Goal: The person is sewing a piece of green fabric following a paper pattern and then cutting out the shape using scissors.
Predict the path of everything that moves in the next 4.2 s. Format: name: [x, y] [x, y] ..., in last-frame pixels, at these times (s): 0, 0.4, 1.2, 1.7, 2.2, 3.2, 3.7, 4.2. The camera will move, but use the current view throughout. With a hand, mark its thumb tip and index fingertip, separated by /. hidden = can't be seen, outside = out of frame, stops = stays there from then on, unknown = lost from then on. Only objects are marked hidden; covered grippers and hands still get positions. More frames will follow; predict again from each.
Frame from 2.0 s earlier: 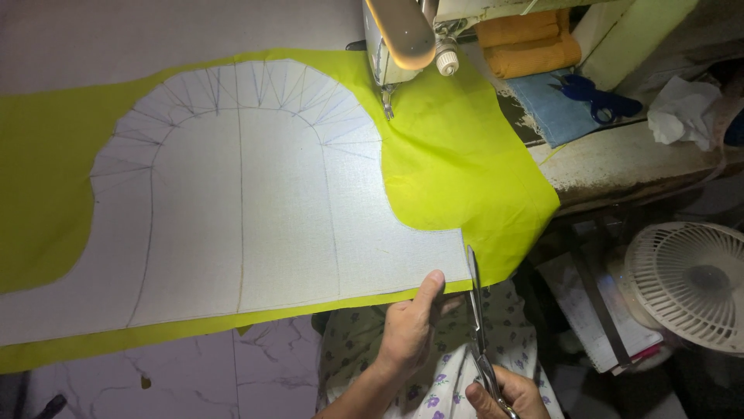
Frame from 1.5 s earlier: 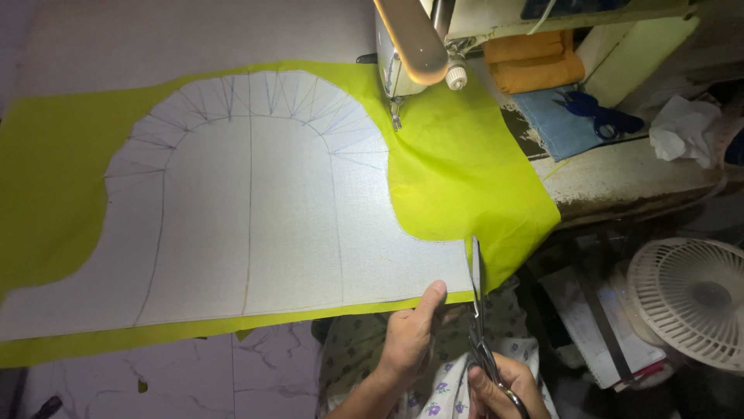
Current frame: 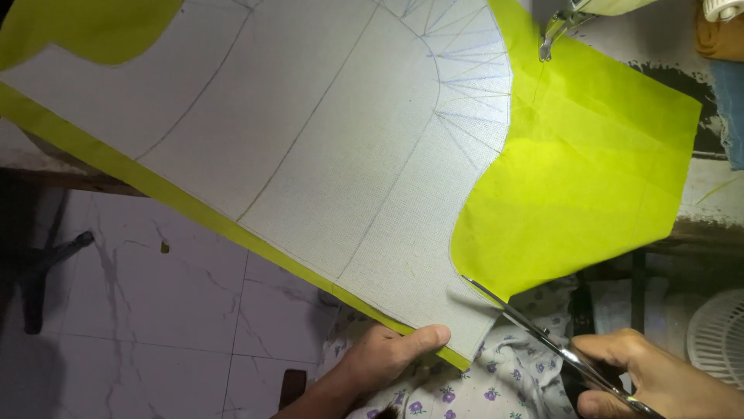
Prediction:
green fabric with attached white pattern: [320, 134] [318, 134] [320, 134] [320, 130] [323, 131] [328, 133] [337, 134] [358, 140]
large metal tailor's scissors: [546, 338] [548, 339] [546, 342] [547, 337] [547, 339] [532, 336] [540, 332] [554, 351]
left hand: [444, 333]/[448, 336] [443, 332]/[446, 334] [444, 333]/[446, 331] [455, 313]/[453, 291] [454, 315]/[450, 293] [463, 315]/[465, 299] [426, 302]/[425, 278] [455, 305]/[409, 337]
right hand: [560, 390]/[596, 390] [562, 394]/[588, 394] [559, 390]/[592, 393] [566, 391]/[587, 389] [565, 392]/[599, 385] [541, 392]/[552, 384] [549, 392]/[574, 391] [548, 392]/[564, 394]

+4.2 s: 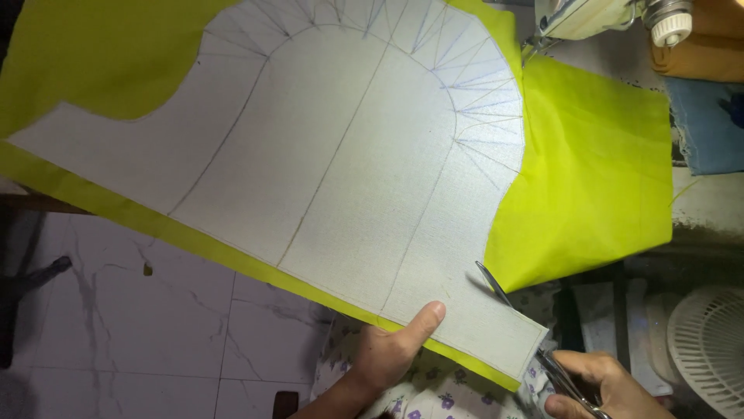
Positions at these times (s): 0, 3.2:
large metal tailor's scissors: [539, 353] [493, 310]
left hand: [442, 313]/[400, 347] [453, 304]/[479, 269]
right hand: [535, 394]/[550, 395] [469, 390]/[481, 328]

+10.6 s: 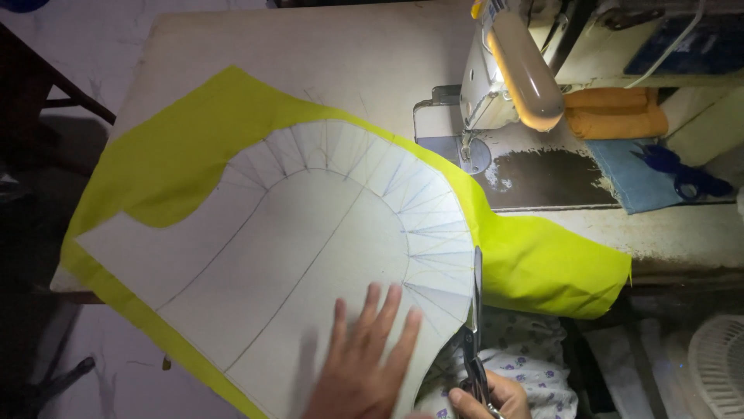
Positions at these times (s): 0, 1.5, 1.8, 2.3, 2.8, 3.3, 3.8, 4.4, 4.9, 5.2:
green fabric with attached white pattern: [308, 258] [307, 264] [308, 262] [306, 262] [311, 229] [316, 234] stops
large metal tailor's scissors: [472, 343] [475, 321] [476, 321] [476, 318] [467, 335] [466, 324] [467, 321] [470, 321] [472, 317] [473, 312]
left hand: [434, 399]/[419, 322] [432, 366]/[445, 310] [434, 365]/[444, 311] [427, 364]/[442, 312] [434, 373]/[430, 277] [445, 341]/[459, 282] [444, 341]/[459, 283] [434, 343]/[459, 288] [435, 347]/[460, 295] [441, 347]/[460, 297]
right hand: [452, 390]/[474, 407] [452, 365]/[467, 383] [453, 367]/[470, 387] [456, 365]/[477, 384] [443, 380]/[445, 385] [444, 370]/[442, 392] [444, 364]/[444, 392] [446, 365]/[454, 396] [450, 364]/[464, 390] [450, 358]/[460, 388]

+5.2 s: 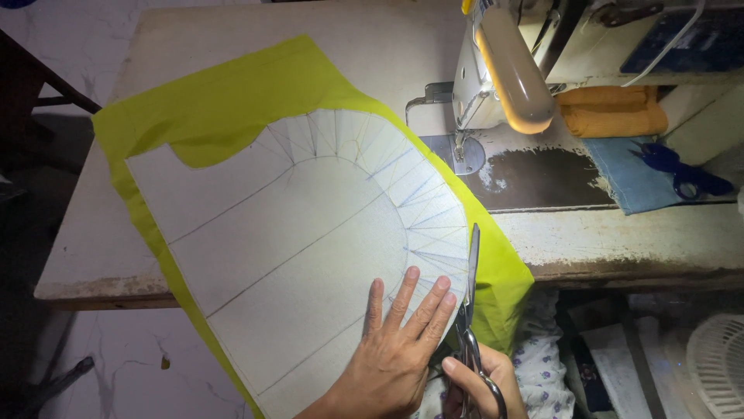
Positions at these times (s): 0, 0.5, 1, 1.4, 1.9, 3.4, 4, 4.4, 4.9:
green fabric with attached white pattern: [308, 237] [309, 241] [307, 231] [299, 218] [301, 224] [304, 232] [315, 242] stops
large metal tailor's scissors: [467, 312] [470, 308] [468, 326] [464, 336] [465, 331] [465, 327] [483, 328] stops
left hand: [433, 350]/[453, 298] [429, 358]/[453, 309] [400, 365]/[435, 324] [432, 353]/[445, 270] [431, 323]/[444, 267] [440, 344]/[453, 284] [438, 359]/[455, 314] stops
right hand: [443, 360]/[454, 390] [449, 356]/[456, 389] [447, 373]/[466, 394] [444, 389]/[451, 399] [446, 381]/[455, 398] [443, 379]/[458, 393] [475, 388]/[495, 401] stops

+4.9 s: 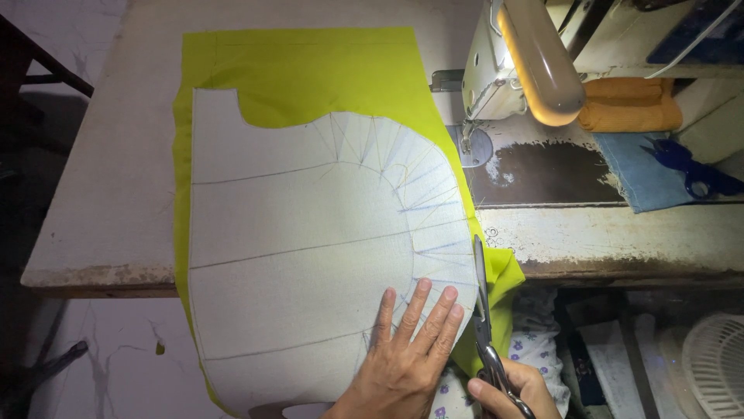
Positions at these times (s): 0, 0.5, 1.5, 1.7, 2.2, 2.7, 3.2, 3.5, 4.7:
green fabric with attached white pattern: [316, 233] [316, 235] [317, 241] [317, 241] [326, 230] [331, 237] [331, 239] [335, 243] [328, 252]
large metal tailor's scissors: [482, 326] [483, 325] [484, 305] [483, 299] [476, 329] [473, 325] [475, 324] [480, 317] [482, 315]
left hand: [446, 358]/[460, 311] [447, 360]/[461, 314] [443, 362]/[458, 328] [444, 364]/[458, 330] [441, 354]/[448, 308] [454, 345]/[471, 296] [463, 348]/[473, 298] [473, 348]/[476, 306] [468, 369]/[468, 330]
right hand: [469, 382]/[490, 398] [469, 383]/[488, 397] [467, 361]/[489, 381] [466, 354]/[489, 374] [454, 384]/[473, 397] [445, 376]/[451, 382] [449, 374]/[459, 384] [452, 368]/[458, 372] [459, 367]/[473, 381]

